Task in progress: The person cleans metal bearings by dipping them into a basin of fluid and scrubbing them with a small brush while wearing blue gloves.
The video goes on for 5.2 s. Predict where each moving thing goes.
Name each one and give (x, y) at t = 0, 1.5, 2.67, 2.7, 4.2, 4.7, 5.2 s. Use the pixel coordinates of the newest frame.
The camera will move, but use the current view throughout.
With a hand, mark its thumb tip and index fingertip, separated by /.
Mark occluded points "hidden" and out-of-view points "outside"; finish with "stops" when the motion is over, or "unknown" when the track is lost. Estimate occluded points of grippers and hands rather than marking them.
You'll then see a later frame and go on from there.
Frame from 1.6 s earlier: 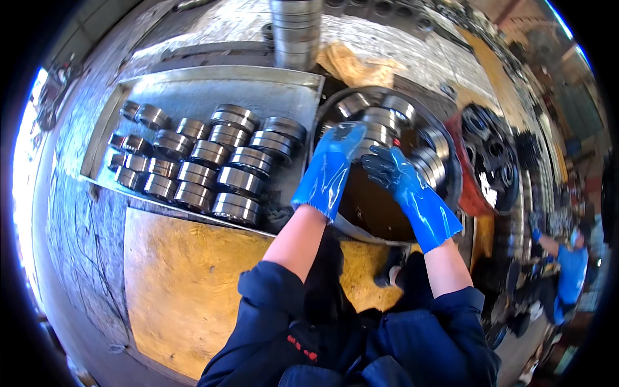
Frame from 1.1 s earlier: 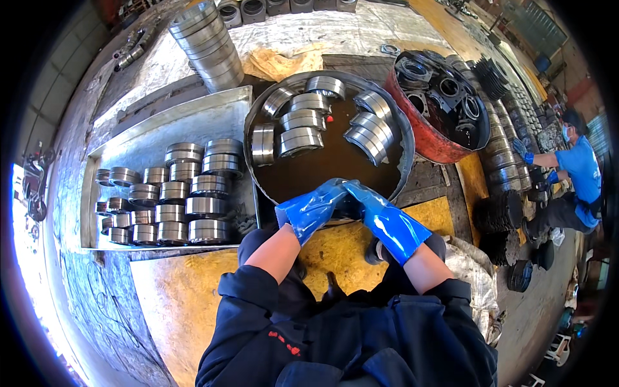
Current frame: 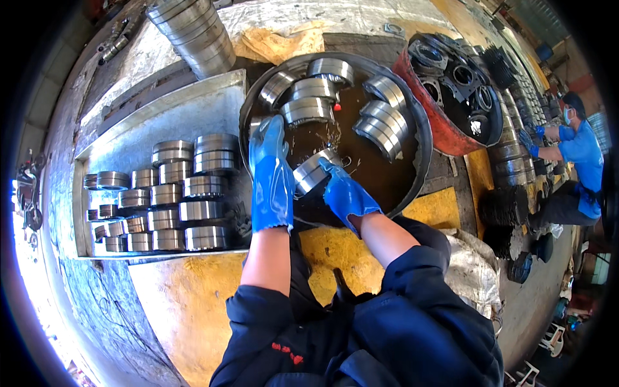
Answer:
steel roller bearing: (314, 171) (332, 184) (320, 159) (319, 156) stops
left hand: (278, 118)/(273, 117) (348, 162)/(327, 161) (320, 169)/(310, 154) (320, 168)/(310, 153) (324, 158)/(315, 153) (321, 158)/(313, 149) (314, 167)/(312, 155)
right hand: (319, 162)/(314, 160) (340, 185)/(331, 185) (319, 187)/(317, 187) (320, 184)/(317, 185) (326, 178)/(319, 178) (320, 189)/(314, 183) (310, 191)/(307, 192)

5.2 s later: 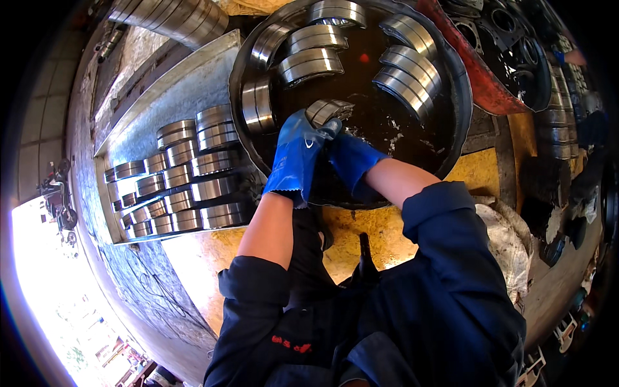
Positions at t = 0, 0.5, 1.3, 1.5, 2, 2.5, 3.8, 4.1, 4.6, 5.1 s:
left hand: (323, 135)/(320, 120) (324, 130)/(322, 115) (335, 126)/(322, 114) (332, 126)/(322, 116) (336, 129)/(323, 118) (336, 125)/(324, 113) (341, 126)/(332, 119) (337, 126)/(328, 120) (347, 125)/(336, 117) (342, 126)/(329, 119)
right hand: (326, 157)/(324, 157) (334, 147)/(328, 146) (333, 157)/(329, 153) (337, 153)/(332, 150) (337, 155)/(333, 148) (339, 157)/(338, 150) (332, 146)/(332, 142) (335, 140)/(330, 139) (331, 145)/(327, 139) (339, 158)/(331, 148)

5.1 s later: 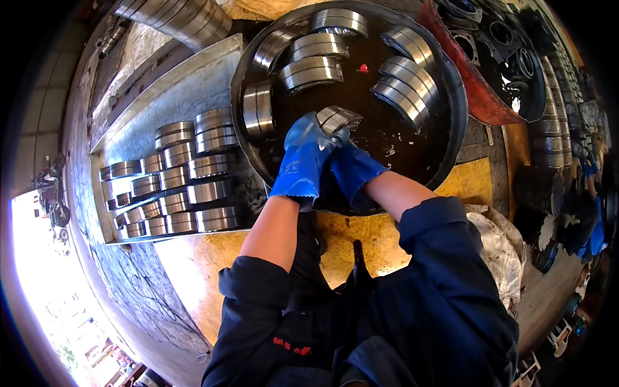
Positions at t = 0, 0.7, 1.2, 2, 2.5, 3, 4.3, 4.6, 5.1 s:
steel roller bearing: (338, 121) (340, 121) (338, 120) (336, 119) (339, 120) (335, 120) (350, 134) (347, 142) (344, 141)
left hand: (342, 134)/(329, 126) (347, 135)/(332, 124) (343, 132)/(332, 121) (342, 133)/(331, 125) (348, 130)/(332, 122) (342, 131)/(330, 123) (361, 153)/(331, 132) (354, 166)/(337, 146) (343, 157)/(325, 140)
right hand: (336, 166)/(329, 155) (332, 162)/(329, 151) (329, 165)/(325, 154) (339, 161)/(335, 153) (329, 166)/(325, 158) (329, 168)/(323, 161) (383, 159)/(381, 155) (384, 170)/(383, 165) (365, 144)/(357, 151)

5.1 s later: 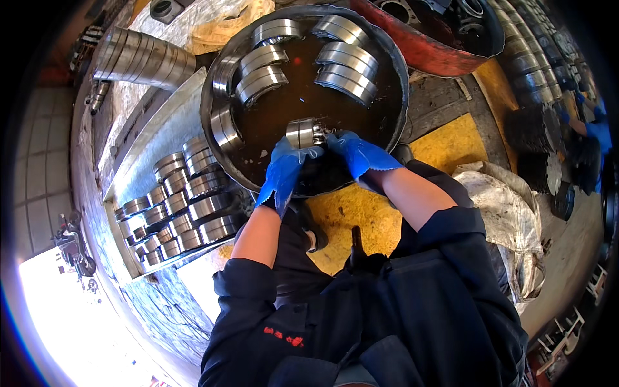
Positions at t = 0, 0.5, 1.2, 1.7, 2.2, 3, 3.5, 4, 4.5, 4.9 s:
steel roller bearing: (306, 134) (305, 132) (281, 145) (286, 135) (291, 131) (291, 138) (284, 141) (286, 143) stops
left hand: (310, 149)/(292, 139) (307, 146)/(289, 139) (271, 147)/(250, 133) (281, 138)/(261, 133) (278, 141)/(260, 129) (277, 140)/(261, 126) (273, 145)/(256, 129) (275, 142)/(258, 126) (276, 142)/(262, 123) (274, 145)/(259, 127)
right hand: (322, 131)/(321, 140) (337, 156)/(337, 150) (304, 160)/(308, 151) (287, 145)/(287, 129) (288, 141)/(303, 126) (299, 168)/(321, 145) (294, 165)/(318, 147) (289, 140)/(288, 131) (295, 172)/(321, 161) (296, 171)/(311, 161)

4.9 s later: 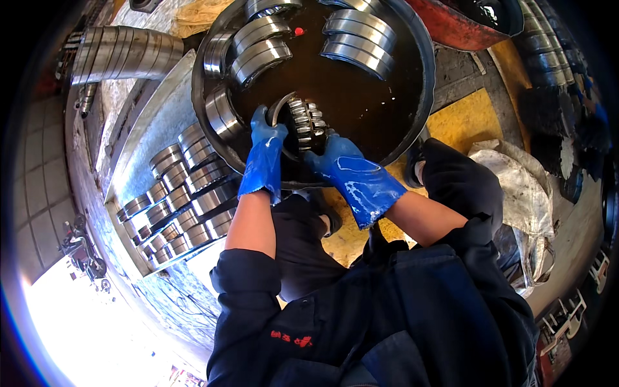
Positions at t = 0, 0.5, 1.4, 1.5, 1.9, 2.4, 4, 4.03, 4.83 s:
steel roller bearing: (298, 123) (292, 125) (299, 127) (301, 125) (303, 121) (295, 127) (284, 125) (284, 124) (282, 118)
small brush with red-tipped handle: (299, 32) (299, 32) (312, 48) (314, 50) (320, 59) (340, 94) (343, 98) (342, 97) (334, 107)
left hand: (281, 126)/(262, 107) (276, 133)/(258, 104) (288, 136)/(266, 105) (290, 136)/(271, 100) (290, 129)/(282, 95) (291, 143)/(269, 107) (275, 133)/(261, 117) (274, 133)/(261, 117) (276, 118)/(268, 123)
right hand: (309, 155)/(324, 142) (304, 158)/(313, 146) (294, 52)/(299, 53) (305, 55)/(308, 51) (316, 52)/(320, 44) (321, 106)/(324, 106) (337, 103)/(342, 101) (336, 101)/(342, 100) (321, 115)/(324, 113)

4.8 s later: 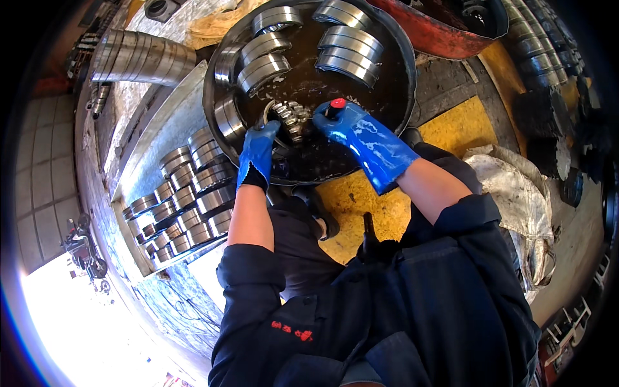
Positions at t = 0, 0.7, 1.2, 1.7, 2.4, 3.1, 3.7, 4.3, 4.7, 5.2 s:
steel roller bearing: (284, 124) (293, 125) (294, 125) (289, 130) (292, 125) (290, 120) (292, 128) (293, 135) (292, 126) (286, 122)
small brush with red-tipped handle: (330, 112) (335, 95) (327, 74) hidden hidden hidden hidden (308, 80) stops
left hand: (279, 122)/(272, 128) (284, 130)/(273, 116) (287, 131)/(277, 114) (284, 121)/(281, 110) (281, 127)/(264, 118) (285, 127)/(273, 115) (280, 130)/(263, 115) (284, 130)/(269, 117) (281, 133)/(263, 115) (282, 133)/(264, 118)
right hand: (318, 119)/(321, 118) (317, 94)/(320, 107) (331, 74)/(347, 61) (281, 117)/(277, 112) (299, 152)/(322, 130) (295, 131)/(306, 107) (296, 159)/(318, 148) (294, 121)/(289, 116) (299, 164)/(319, 144) (292, 132)/(315, 111)

